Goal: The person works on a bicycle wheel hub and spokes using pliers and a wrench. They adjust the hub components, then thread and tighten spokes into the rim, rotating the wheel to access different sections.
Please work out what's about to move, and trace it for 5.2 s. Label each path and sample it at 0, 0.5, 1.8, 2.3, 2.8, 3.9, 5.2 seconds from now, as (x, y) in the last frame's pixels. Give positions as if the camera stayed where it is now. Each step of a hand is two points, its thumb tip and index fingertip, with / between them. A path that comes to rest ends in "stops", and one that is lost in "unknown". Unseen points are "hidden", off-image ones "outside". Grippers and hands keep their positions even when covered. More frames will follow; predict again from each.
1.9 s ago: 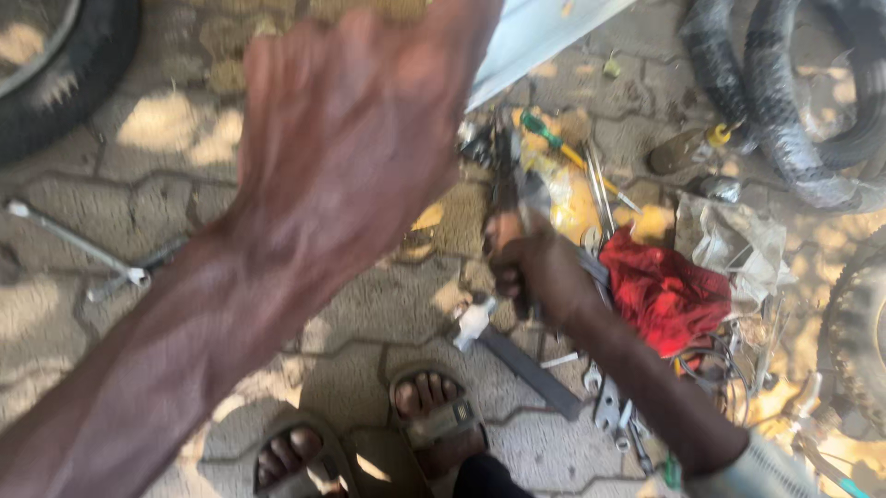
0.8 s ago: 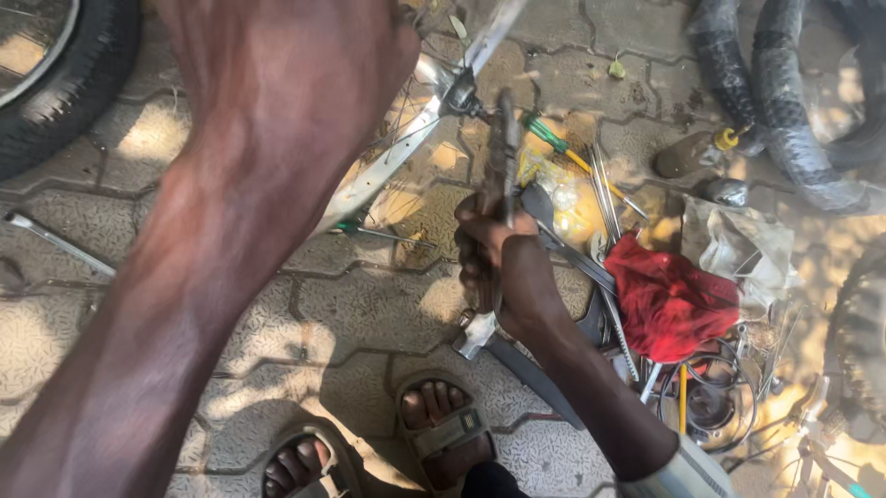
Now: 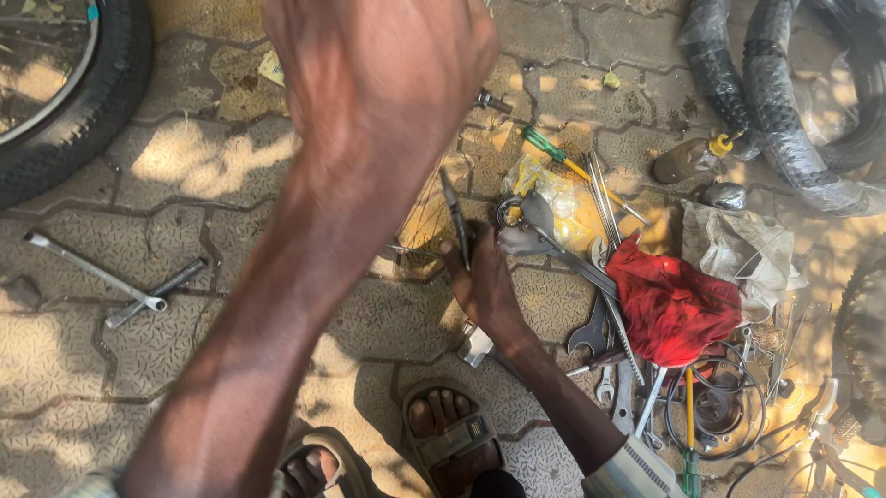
silver spoked bicycle wheel without tire: (422, 86) (420, 78) (423, 73) (417, 66) (425, 76) (420, 71) hidden
dark-handled pliers: (455, 221) (442, 260) (446, 247) stops
left hand: outside/(435, 10) (438, 3)/(435, 1) outside/(448, 11) outside outside/(413, 3) outside unknown
right hand: (447, 243)/(459, 230) (418, 159)/(425, 152) (480, 106)/(500, 90) (511, 117)/(517, 125) (523, 144)/(532, 146) (500, 120)/(500, 117) (495, 184)/(483, 182)

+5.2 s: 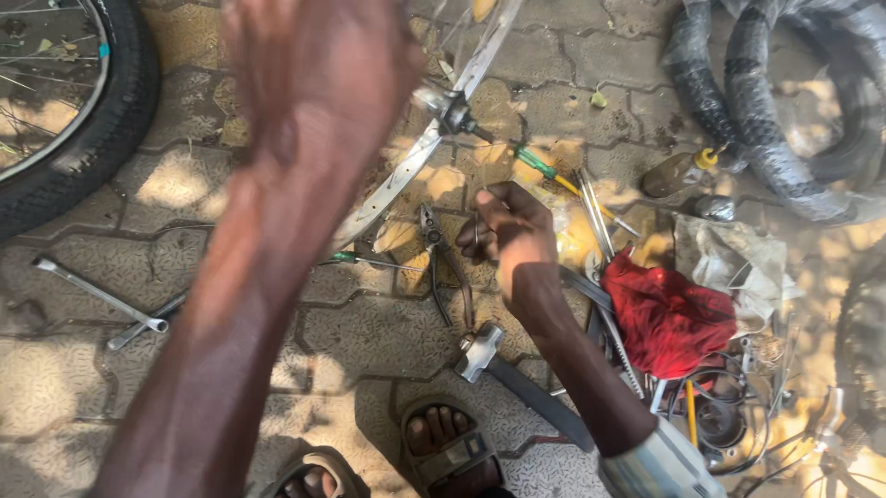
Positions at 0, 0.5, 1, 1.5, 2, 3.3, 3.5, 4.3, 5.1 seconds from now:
silver spoked bicycle wheel without tire: hidden (406, 92) (366, 83) (343, 155) (344, 163) (336, 158) (338, 155) (330, 164) (330, 164)
right hand: (489, 201)/(477, 199) (582, 129)/(591, 121) (346, 179)/(340, 191) (394, 234)/(383, 217) (405, 239)/(395, 234) (475, 218)/(474, 213) (479, 209)/(480, 203) (466, 232)/(473, 216) (472, 224)/(477, 217)

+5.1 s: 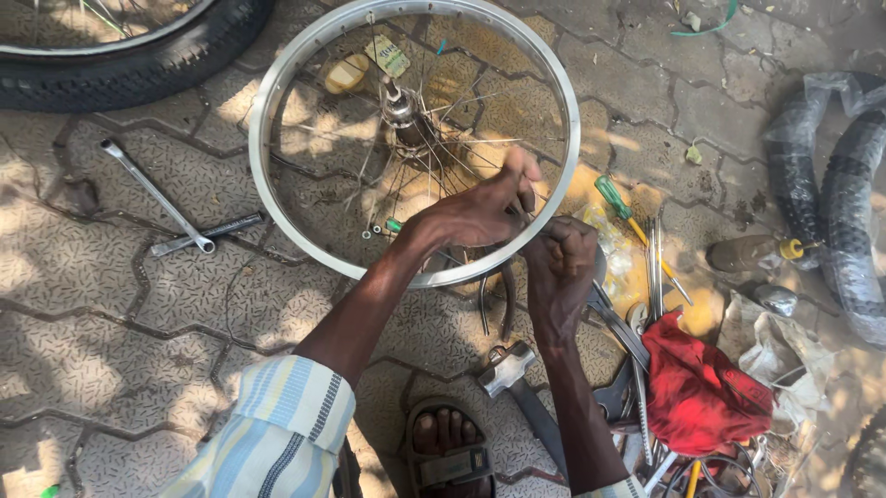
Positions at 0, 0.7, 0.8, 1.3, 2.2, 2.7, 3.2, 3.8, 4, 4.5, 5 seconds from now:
silver spoked bicycle wheel without tire: (411, 136) (414, 135) (412, 136) (408, 135) (409, 134) (408, 132) (410, 128) (432, 133) (424, 139) (413, 136) (413, 136)
left hand: (535, 210)/(539, 176) (532, 216)/(531, 192) (534, 222)/(533, 185) (526, 201)/(527, 186) (532, 202)/(530, 189) (531, 196)/(526, 190) (455, 239)/(484, 227) (523, 226)/(540, 222) (506, 236)/(531, 226) (487, 228)/(512, 208) (553, 188)/(545, 190)
right hand: (529, 239)/(537, 234) (525, 241)/(541, 232) (527, 240)/(539, 232) (525, 238)/(540, 228) (530, 236)/(540, 220) (534, 235)/(545, 218) (536, 223)/(547, 218) (577, 206)/(591, 195) (568, 204)/(584, 194) (563, 204)/(576, 191) (558, 213)/(565, 197)

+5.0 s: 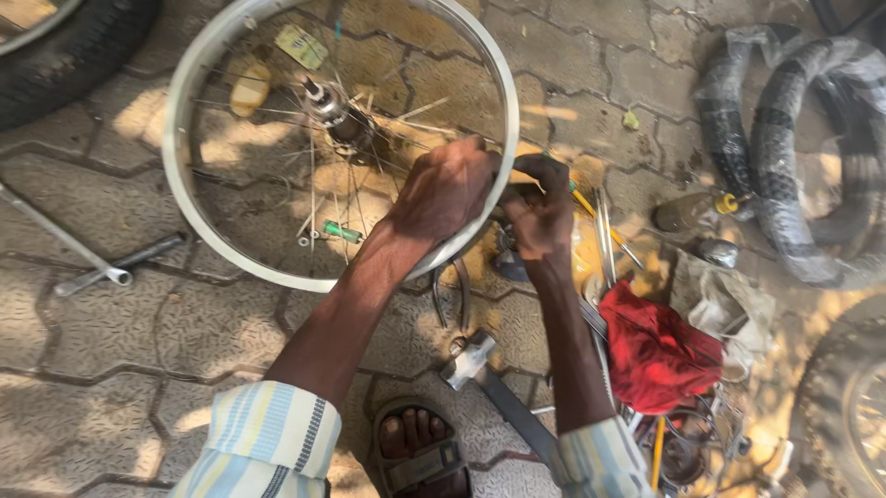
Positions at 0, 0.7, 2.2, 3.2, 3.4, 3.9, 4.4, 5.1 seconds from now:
left hand: (496, 169)/(489, 172) (507, 159)/(489, 148) (457, 212)/(476, 199) (467, 201)/(472, 196) (465, 216)/(482, 210) (446, 203)/(465, 197) (448, 201)/(473, 201) (456, 191)/(479, 184)
right hand: (505, 193)/(510, 176) (510, 200)/(516, 183) (466, 230)/(476, 213) (471, 225)/(480, 218) (472, 228)/(479, 218) (468, 231)/(481, 217) (469, 226)/(480, 215) (473, 221)/(481, 213)

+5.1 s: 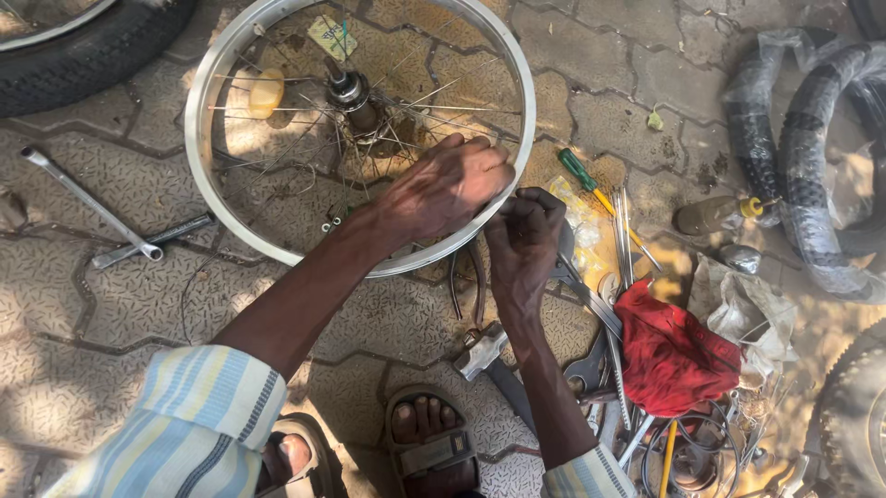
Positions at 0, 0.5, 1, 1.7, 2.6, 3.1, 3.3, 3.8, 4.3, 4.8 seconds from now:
left hand: (476, 185)/(499, 179) (487, 193)/(511, 184) (492, 187)/(507, 188) (484, 171)/(510, 160) (482, 192)/(489, 182) (476, 188)/(482, 176) (492, 176)/(504, 162) (493, 175)/(507, 165) (473, 176)/(487, 173) (411, 122)/(386, 118)
right hand: (491, 216)/(500, 208) (492, 212)/(502, 209) (496, 212)/(510, 200) (503, 200)/(511, 192) (503, 201)/(517, 191) (497, 204)/(508, 193) (499, 203)/(505, 193) (497, 202)/(506, 194) (506, 200)/(510, 196) (525, 171)/(523, 169)

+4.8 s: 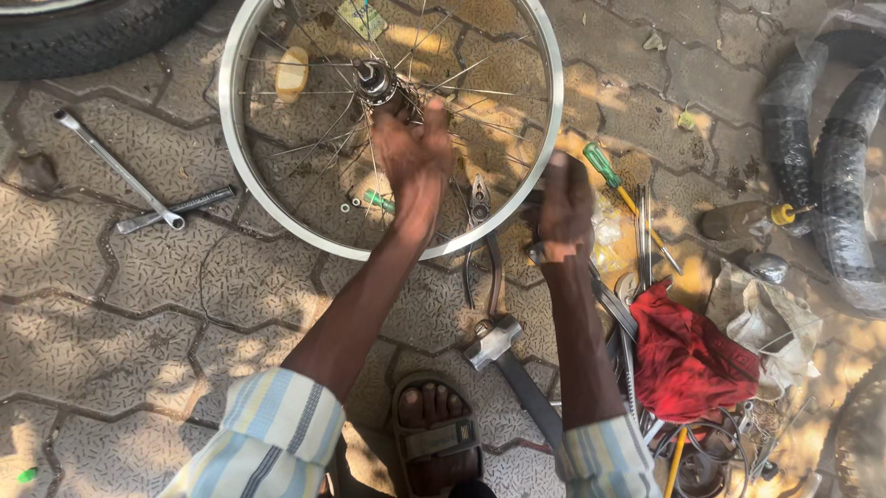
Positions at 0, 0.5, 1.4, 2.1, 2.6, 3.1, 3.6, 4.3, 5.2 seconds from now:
silver spoked bicycle wheel without tire: (388, 97) (386, 94) (388, 95) (388, 101) (382, 88) (393, 85) (409, 85) (423, 81) (430, 86)
left hand: (435, 108)/(410, 103) (417, 100)/(434, 101) (431, 147)/(427, 157) (390, 179)/(386, 162) (375, 152)/(386, 169) (274, 150)/(251, 150) (283, 89)/(212, 42) (260, 79)/(190, 9) (270, 72)/(207, 30)
right hand: (548, 164)/(545, 163) (557, 180)/(539, 176) (463, 217)/(468, 184) (363, 28)/(369, 34) (399, 54)/(396, 11) (414, 117)/(426, 105) (430, 124)/(429, 123) (471, 148)/(463, 142) (411, 142)/(418, 107)

